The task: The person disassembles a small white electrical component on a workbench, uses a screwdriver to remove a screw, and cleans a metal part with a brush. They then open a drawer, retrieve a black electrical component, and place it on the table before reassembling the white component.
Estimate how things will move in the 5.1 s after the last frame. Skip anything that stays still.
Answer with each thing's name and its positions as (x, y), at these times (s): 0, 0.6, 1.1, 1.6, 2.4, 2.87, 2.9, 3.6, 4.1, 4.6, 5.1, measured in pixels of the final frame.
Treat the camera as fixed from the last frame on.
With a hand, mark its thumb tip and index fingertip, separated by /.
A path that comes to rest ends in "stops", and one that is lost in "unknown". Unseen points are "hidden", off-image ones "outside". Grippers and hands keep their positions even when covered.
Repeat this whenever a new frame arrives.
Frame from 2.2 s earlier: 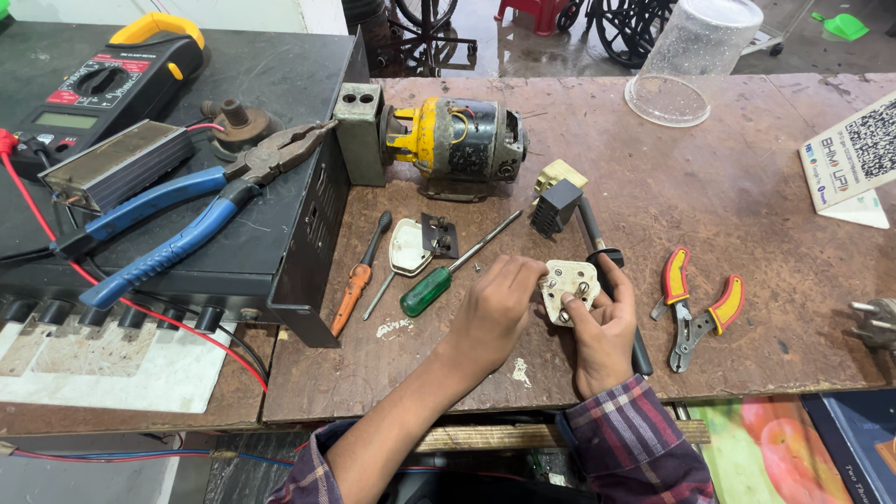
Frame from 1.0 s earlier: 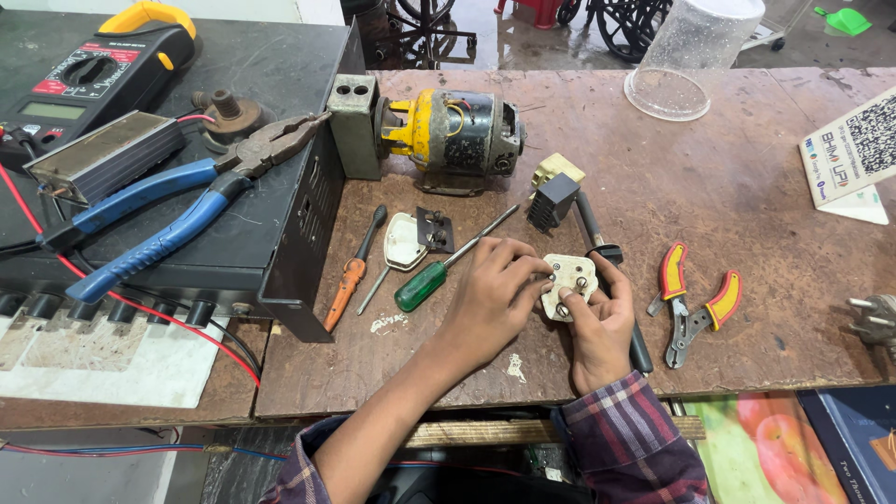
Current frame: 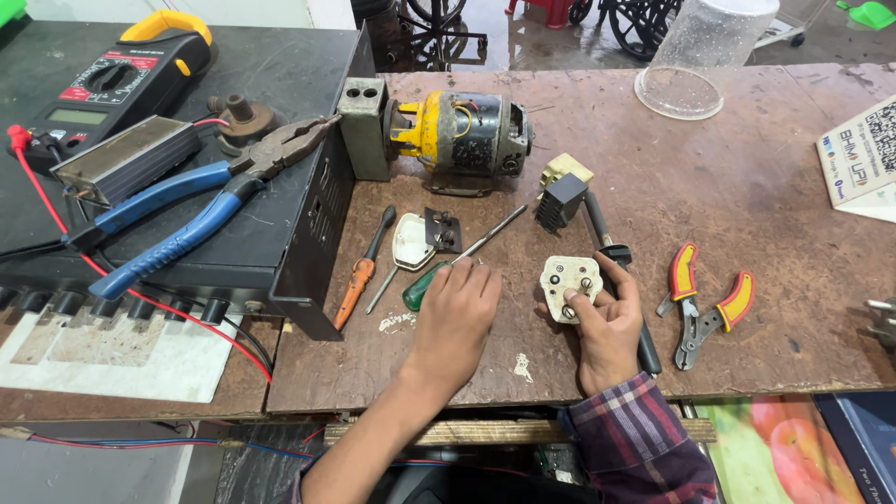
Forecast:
left hand: (475, 307)/(493, 274) (520, 307)/(545, 270) (535, 313)/(555, 270) (528, 307)/(558, 260) (539, 293)/(558, 273) (539, 292)/(555, 266) (538, 292)/(553, 266) (531, 305)/(560, 274) (551, 294)/(550, 282) (532, 305)/(553, 270) (544, 294)/(550, 273)

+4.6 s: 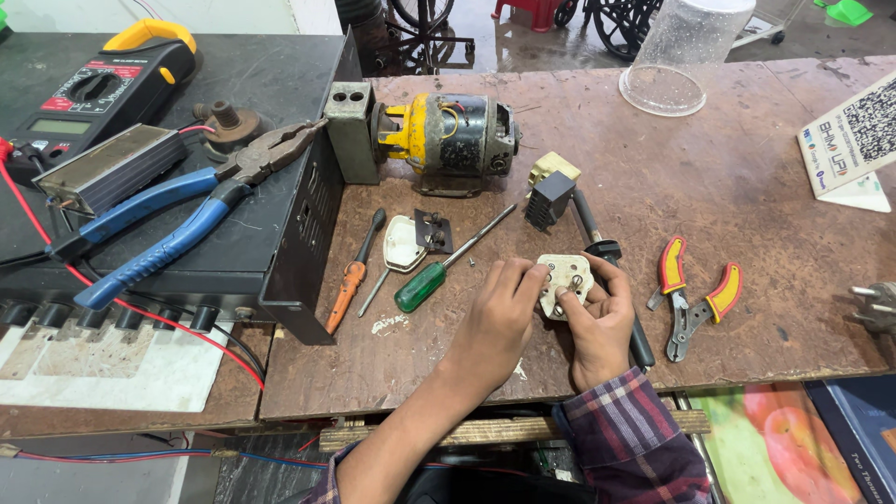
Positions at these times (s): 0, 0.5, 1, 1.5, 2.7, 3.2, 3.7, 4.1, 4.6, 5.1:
left hand: (525, 304)/(545, 268) (537, 292)/(542, 272) (522, 301)/(544, 267) (523, 310)/(556, 270) (530, 305)/(563, 267) (533, 286)/(537, 244) (517, 299)/(554, 252) (520, 307)/(553, 266) (518, 309)/(553, 269) (733, 491)/(774, 476)

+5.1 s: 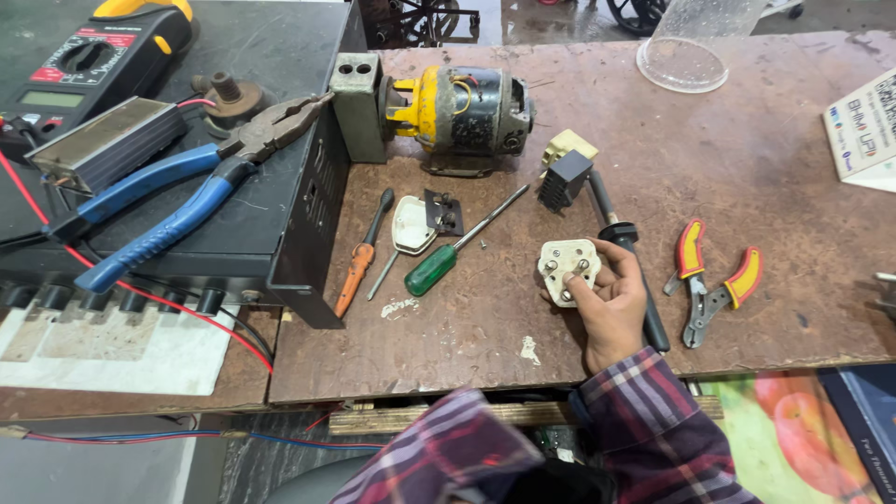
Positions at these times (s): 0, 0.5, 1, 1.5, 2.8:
white three-pin plug base: (568, 270) (564, 269) (563, 271) (564, 270) (553, 280)
left hand: (742, 475)/(786, 462) (547, 277)/(541, 266) (537, 287)/(551, 260) (551, 279)/(540, 273) (548, 281)/(530, 287)
right hand: (568, 275)/(590, 244) (565, 274)/(585, 241) (565, 276)/(585, 243) (564, 274)/(584, 241) (548, 276)/(553, 250)

